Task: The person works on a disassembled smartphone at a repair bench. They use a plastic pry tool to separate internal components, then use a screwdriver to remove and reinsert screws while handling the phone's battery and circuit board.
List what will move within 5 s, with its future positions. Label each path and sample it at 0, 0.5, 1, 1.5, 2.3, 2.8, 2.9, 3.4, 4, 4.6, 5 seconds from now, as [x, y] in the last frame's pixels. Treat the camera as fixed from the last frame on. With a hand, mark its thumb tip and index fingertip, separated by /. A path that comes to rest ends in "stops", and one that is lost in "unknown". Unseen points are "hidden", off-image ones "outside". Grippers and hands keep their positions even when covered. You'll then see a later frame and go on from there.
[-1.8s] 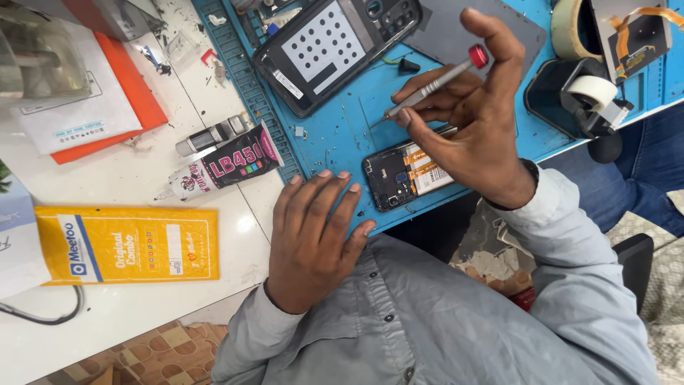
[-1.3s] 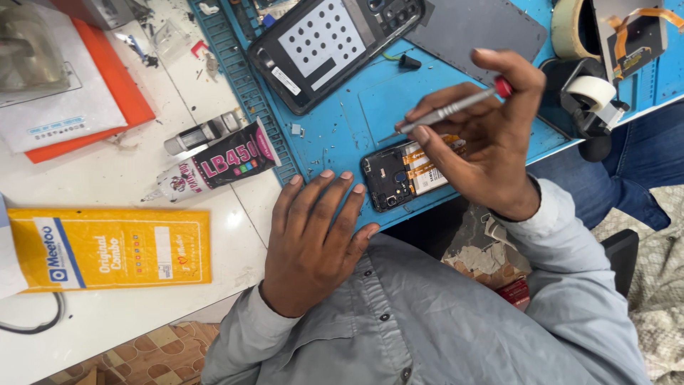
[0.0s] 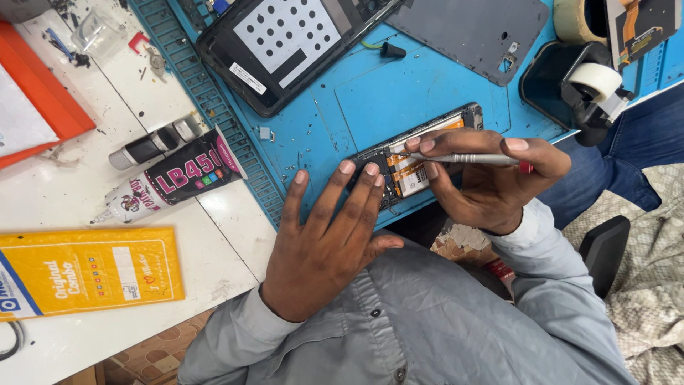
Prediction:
silver precision screwdriver with red cap: [468, 159] [464, 166] [423, 172] [429, 166] [434, 168] [426, 171] [427, 167] [439, 162] [396, 168] [511, 64] [487, 49]
right hand: [431, 159]/[496, 141] [424, 166]/[492, 151] [399, 175]/[433, 161] [392, 160]/[428, 139] [407, 159]/[453, 146] [396, 173]/[442, 154] [397, 172]/[443, 154] [428, 170]/[436, 151] [400, 176]/[401, 156] [497, 65]/[496, 66] [473, 49]/[473, 44]

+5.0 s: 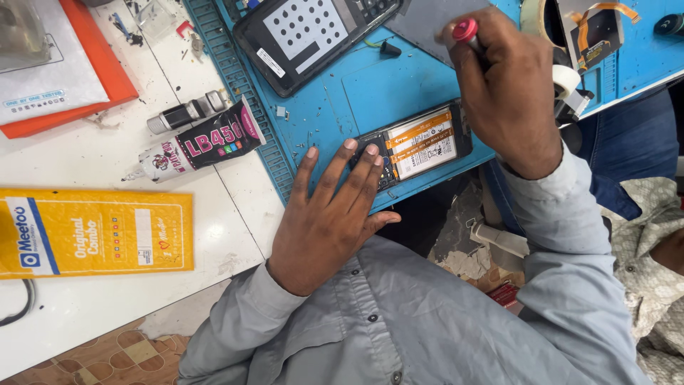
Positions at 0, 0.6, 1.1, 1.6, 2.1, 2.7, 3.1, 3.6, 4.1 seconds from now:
silver precision screwdriver with red cap: [466, 33] [445, 75] [443, 122] hidden hidden [454, 49] [444, 58] [377, 117] [372, 119]
left hand: [398, 223]/[375, 162] [393, 219]/[365, 161] [393, 217]/[363, 163] [373, 225]/[353, 175] [344, 198]/[333, 153] [364, 210]/[335, 159] [360, 212]/[333, 173] [359, 208]/[328, 176] [357, 209]/[327, 179]
right hand: [455, 34]/[455, 30] [447, 69]/[476, 43] [416, 134]/[451, 94] [399, 180]/[380, 160] [375, 164]/[362, 135] [430, 56]/[479, 12] [423, 68]/[482, 19] [362, 126]/[402, 81] [357, 128]/[393, 83]

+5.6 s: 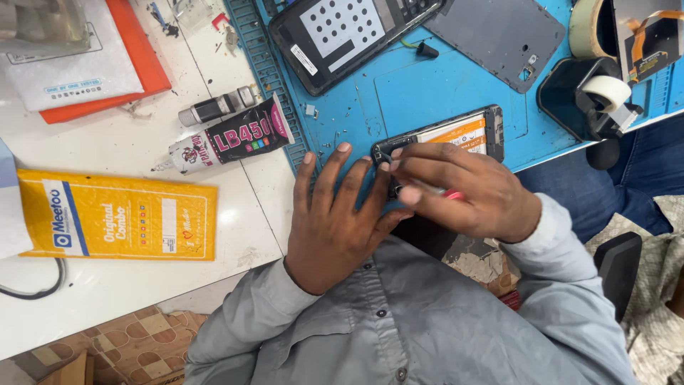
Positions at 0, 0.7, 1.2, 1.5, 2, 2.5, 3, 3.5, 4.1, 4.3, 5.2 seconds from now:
silver precision screwdriver with red cap: [425, 187] [417, 183] [411, 180] [402, 185] [432, 150] [425, 97] [477, 124] [457, 164] [456, 171] [456, 185] hidden
left hand: [404, 211]/[380, 169] [408, 227]/[384, 184] [398, 232]/[386, 205] [385, 229]/[386, 204] [379, 231]/[386, 193] [379, 220]/[386, 192] [371, 215]/[374, 185] [375, 209]/[382, 186] [390, 228]/[392, 214] [392, 228]/[394, 214] [386, 242]/[390, 228]
right hand: [414, 191]/[404, 181] [389, 177]/[416, 159] [390, 181]/[418, 163] [391, 192]/[405, 169] [409, 161]/[435, 127] [403, 98]/[453, 58] [443, 128]/[526, 77] [429, 172]/[482, 135] [429, 179]/[480, 144] [425, 190]/[465, 164] [408, 223]/[422, 210]

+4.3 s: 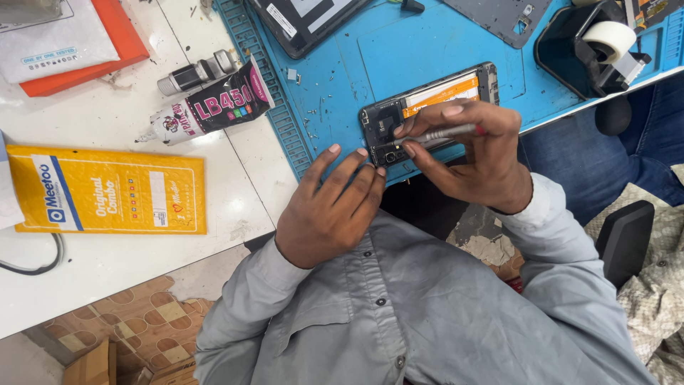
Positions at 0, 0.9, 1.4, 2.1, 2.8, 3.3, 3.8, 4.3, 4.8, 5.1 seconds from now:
silver precision screwdriver with red cap: [438, 135] hidden hidden [392, 168] [388, 62] [454, 118] [445, 159] [447, 158] [397, 202] hidden
left hand: [377, 188]/[378, 173] [373, 203]/[376, 189] [372, 205]/[375, 192] [372, 205]/[371, 191] [368, 188]/[365, 183] [369, 187]/[367, 183] [375, 192]/[373, 181] [375, 190]/[374, 180] [367, 198]/[367, 183] [347, 196]/[352, 180]
right hand: [410, 145]/[443, 106] [390, 178]/[402, 162] [377, 180]/[398, 157] [378, 180]/[392, 159] [370, 67]/[400, 43] [427, 125]/[495, 72] [422, 167]/[470, 133] [424, 165]/[470, 134] [397, 210]/[403, 205] [398, 193]/[417, 175]

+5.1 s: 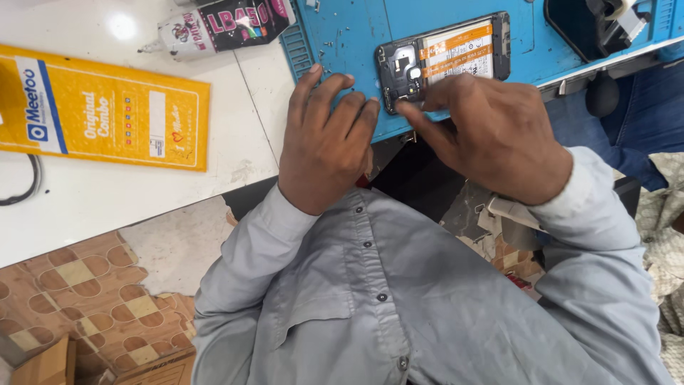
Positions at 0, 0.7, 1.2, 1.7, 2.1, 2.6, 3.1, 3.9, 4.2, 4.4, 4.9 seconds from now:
silver precision screwdriver with red cap: hidden hidden hidden hidden [430, 18] [451, 7] [501, 81] [503, 79] [501, 81] [506, 84] hidden
left hand: [365, 121]/[371, 102] [350, 115]/[362, 96] [358, 118]/[368, 109] [356, 116]/[370, 101] [324, 111]/[339, 91] [337, 110]/[350, 90] [384, 122]/[394, 106] [391, 118]/[396, 106] [392, 125]/[400, 107] [393, 126]/[402, 105] [377, 125]/[400, 79]
right hand: [417, 122]/[440, 98] [397, 110]/[431, 84] [414, 112]/[442, 93] [412, 120]/[436, 95] [404, 24]/outside [427, 15]/outside [479, 91]/[543, 40] [480, 88]/[541, 39] [479, 89]/[541, 42] [477, 91]/[539, 47] [464, 130]/[451, 98]

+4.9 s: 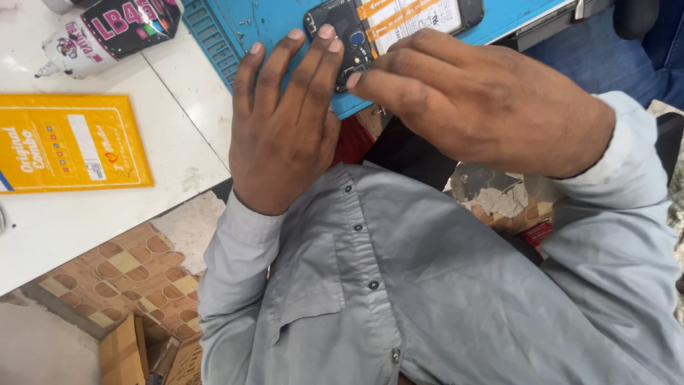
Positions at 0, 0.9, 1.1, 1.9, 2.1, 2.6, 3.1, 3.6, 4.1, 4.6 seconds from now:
silver precision screwdriver with red cap: hidden hidden hidden hidden hidden hidden hidden outside outside [464, 14]
left hand: [319, 105]/[327, 49] [325, 104]/[328, 49] [329, 103]/[341, 53] [334, 107]/[342, 51] [360, 111]/[355, 56] [358, 126]/[348, 66] [369, 120]/[357, 47] [390, 107]/[349, 19] [386, 109]/[343, 21] [388, 112]/[341, 22]
right hand: [405, 104]/[366, 73] [392, 78]/[407, 49] [390, 73]/[407, 32] [390, 81]/[410, 37] [390, 81]/[411, 47] [386, 132]/[372, 54] [428, 14]/outside [420, 17]/outside [410, 22]/outside [419, 31]/outside

